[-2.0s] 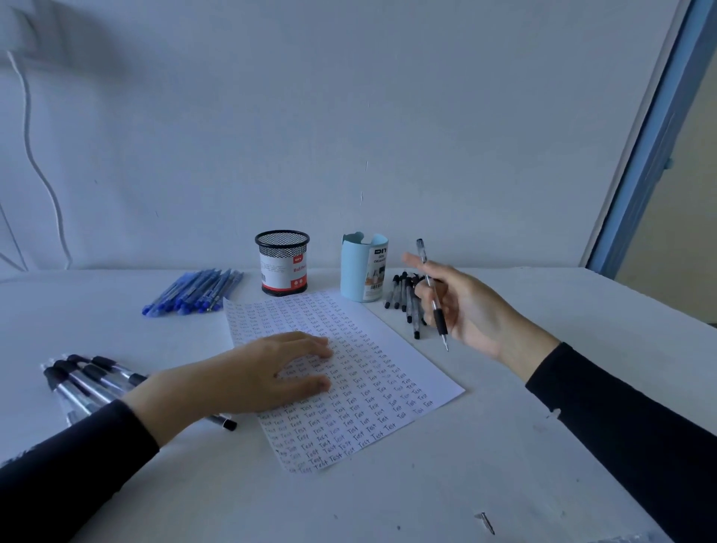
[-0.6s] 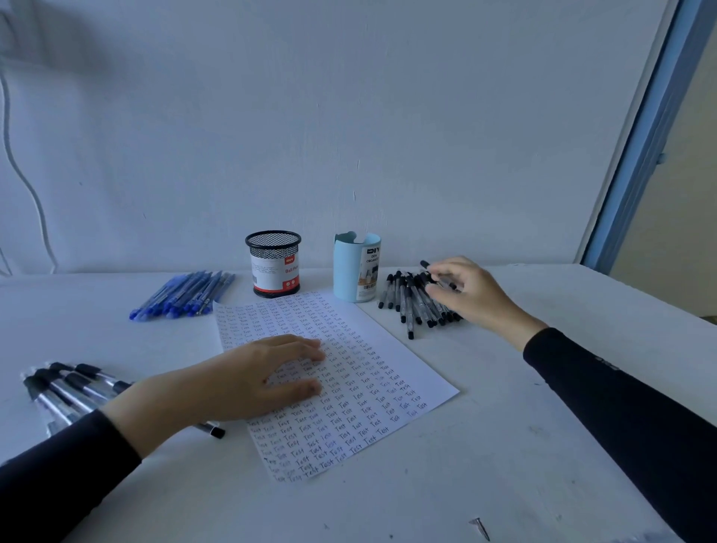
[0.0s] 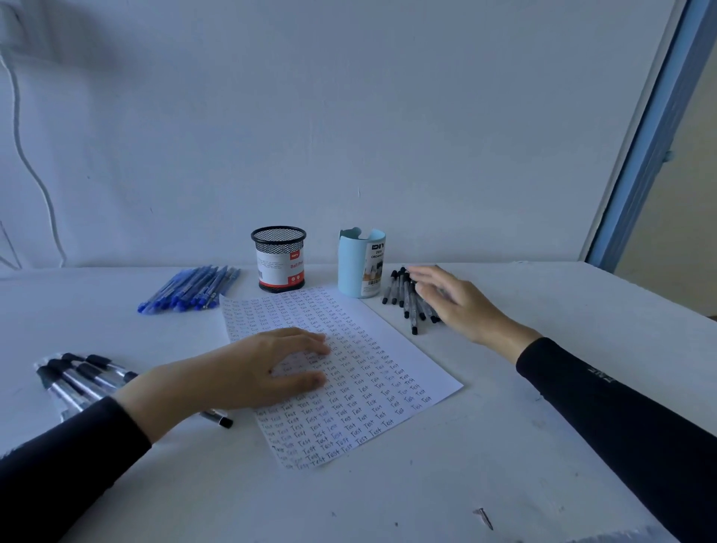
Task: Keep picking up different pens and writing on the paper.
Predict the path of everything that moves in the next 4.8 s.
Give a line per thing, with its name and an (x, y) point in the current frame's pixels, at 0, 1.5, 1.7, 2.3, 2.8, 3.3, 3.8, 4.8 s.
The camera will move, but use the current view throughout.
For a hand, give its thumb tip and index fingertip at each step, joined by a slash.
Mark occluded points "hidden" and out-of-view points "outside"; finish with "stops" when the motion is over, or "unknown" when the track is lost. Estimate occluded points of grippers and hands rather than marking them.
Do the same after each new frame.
clear pen with black grip: hidden (299, 350) (289, 336) (358, 256) (400, 266) (367, 257) (367, 283) (357, 280)
left hand: (327, 379)/(335, 351) (308, 351)/(324, 318) (281, 330)/(294, 295) (295, 336)/(301, 323) (312, 363)/(314, 326) (327, 370)/(335, 345) (325, 368)/(339, 341) (322, 368)/(343, 339)
right hand: (418, 285)/(404, 272) (372, 350)/(362, 344) (322, 353)/(320, 329) (371, 244)/(369, 253) (398, 201)/(365, 237) (358, 243)/(326, 263) (319, 303)/(329, 302) (323, 303)/(339, 315)

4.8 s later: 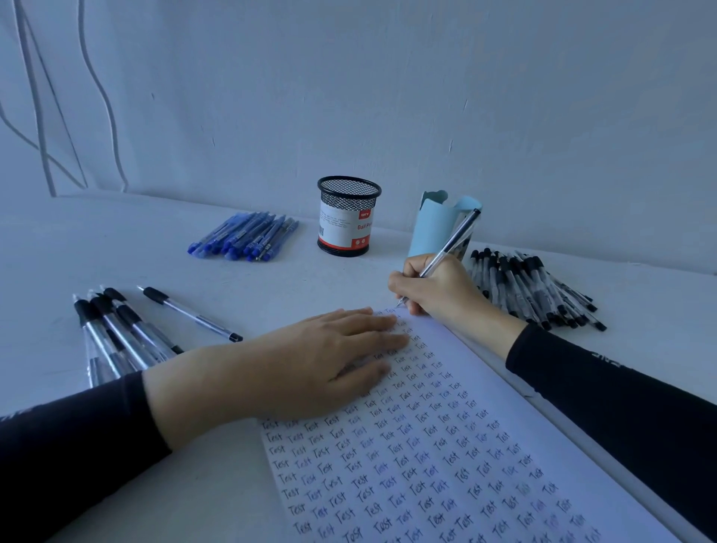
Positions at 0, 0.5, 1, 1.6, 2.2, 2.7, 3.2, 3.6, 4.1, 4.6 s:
clear pen with black grip: (440, 256) (441, 253) (442, 254) (443, 242) (510, 193) hidden hidden hidden hidden hidden
clear pen with black grip: (190, 313) (190, 313) (190, 313) (190, 313) (190, 313) (190, 313) (190, 313) (206, 318) (353, 334) (430, 252)
left hand: (389, 363)/(416, 329) (390, 362)/(416, 328) (390, 363)/(416, 328) (391, 364)/(418, 328) (392, 365)/(419, 332) (392, 371)/(420, 335) (316, 344)/(339, 310) (225, 339)/(232, 323) (372, 340)/(389, 320) (355, 297)/(365, 281)
right hand: (392, 277)/(412, 296) (396, 279)/(419, 296) (400, 277)/(423, 294) (426, 208)/(417, 234) (509, 177)/(498, 167) (492, 283)/(473, 275) (433, 283)/(420, 278) (399, 298)/(388, 292) (396, 288)/(396, 299) (439, 214)/(435, 221)

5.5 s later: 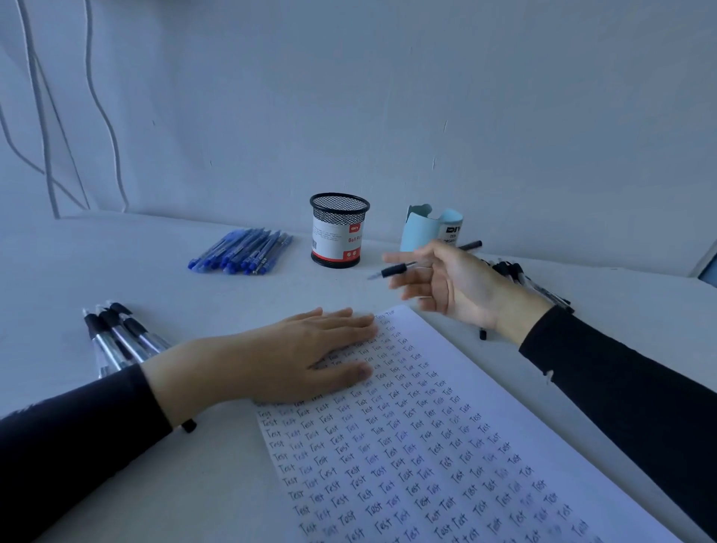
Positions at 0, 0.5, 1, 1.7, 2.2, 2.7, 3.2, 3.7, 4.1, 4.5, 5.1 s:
sheet of paper with writing: (426, 437) (426, 437) (426, 437) (426, 437) (426, 437) (426, 437) (426, 437) (438, 431) (432, 430) (400, 440) (422, 469)
clear pen with black grip: (426, 261) (433, 269) (431, 270) (432, 270) (434, 269) (429, 260) (456, 215) (493, 231) hidden hidden hidden
left hand: (371, 368)/(385, 322) (371, 369)/(388, 322) (371, 368)/(388, 321) (371, 370)/(388, 323) (371, 369)/(387, 323) (372, 369)/(388, 324) (370, 369)/(389, 324) (371, 369)/(389, 324) (368, 367)/(387, 321) (312, 324)/(323, 308) (192, 379)/(219, 366)
right hand: (414, 250)/(379, 264) (394, 285)/(417, 299) (393, 284)/(418, 299) (396, 286)/(420, 299) (399, 287)/(424, 299) (416, 229)/(405, 252) (457, 207)/(450, 196) (497, 236)/(488, 238) (469, 252)/(446, 264) (388, 371)/(362, 342) (410, 396)/(359, 352)

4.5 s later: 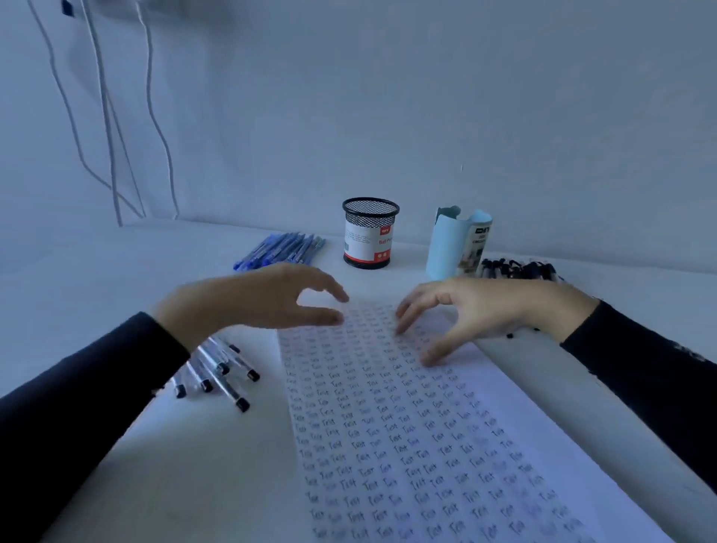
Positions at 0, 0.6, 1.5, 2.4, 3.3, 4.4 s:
sheet of paper with writing: (431, 425) (452, 447) (422, 424) stops
clear pen with black grip: hidden (227, 347) (348, 328) (486, 252) (458, 268) (452, 273)
left hand: (348, 319)/(357, 305) (243, 366)/(266, 355) (344, 280)/(363, 271) (401, 383)/(419, 333) (402, 375)/(422, 330) (402, 376)/(421, 330)
right hand: (419, 364)/(393, 337) (441, 388)/(391, 346) (373, 353)/(377, 333) (468, 191)/(436, 222) (417, 282)/(439, 301) (415, 289)/(444, 302)

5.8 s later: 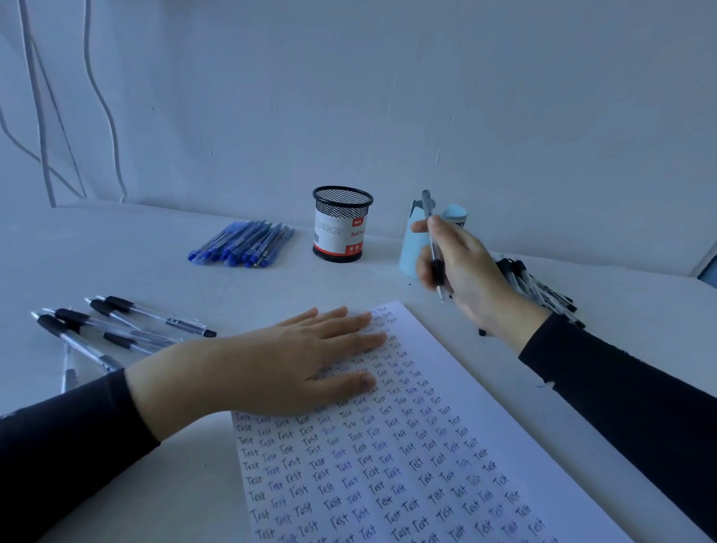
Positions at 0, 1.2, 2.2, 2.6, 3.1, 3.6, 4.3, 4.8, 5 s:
clear pen with black grip: (157, 317) (157, 317) (258, 260) (314, 334) (401, 258) (460, 261) (421, 273) (432, 273) (432, 272)
left hand: (374, 379)/(397, 329) (373, 378)/(392, 323) (280, 284)/(289, 270) (319, 293)/(344, 282) (327, 298)/(344, 288) (361, 374)/(378, 329) stops
right hand: (432, 218)/(409, 230) (444, 269)/(427, 286) (404, 302)/(389, 317) (364, 304)/(354, 302) (423, 223)/(416, 232) (464, 193)/(428, 223) (395, 269)/(378, 279) (376, 283)/(390, 313) (383, 289)/(400, 317)

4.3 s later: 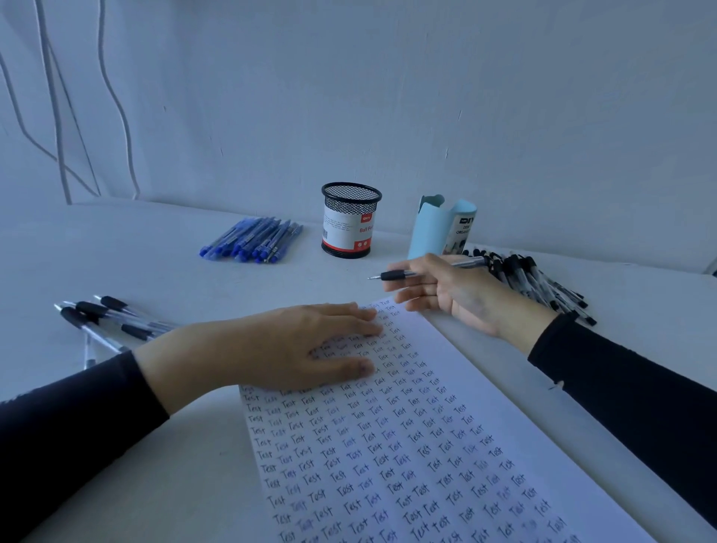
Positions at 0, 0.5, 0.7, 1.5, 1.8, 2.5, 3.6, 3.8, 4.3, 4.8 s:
clear pen with black grip: (430, 269) (441, 268) (441, 267) (441, 268) (441, 265) (448, 263) (525, 212) (502, 264) hidden hidden
left hand: (373, 368)/(388, 325) (372, 369)/(388, 326) (373, 368)/(389, 325) (372, 368)/(389, 326) (373, 369)/(390, 326) (372, 369)/(390, 325) (373, 370)/(392, 327) (372, 368)/(393, 326) (345, 324)/(358, 301) (200, 353)/(211, 340)
right hand: (404, 264)/(387, 274) (385, 278)/(399, 308) (392, 285)/(409, 312) (391, 285)/(406, 311) (393, 285)/(408, 310) (401, 265)/(400, 303) (515, 230)/(507, 217) (517, 275)/(490, 270) (408, 294)/(388, 297) (381, 315)/(363, 313)

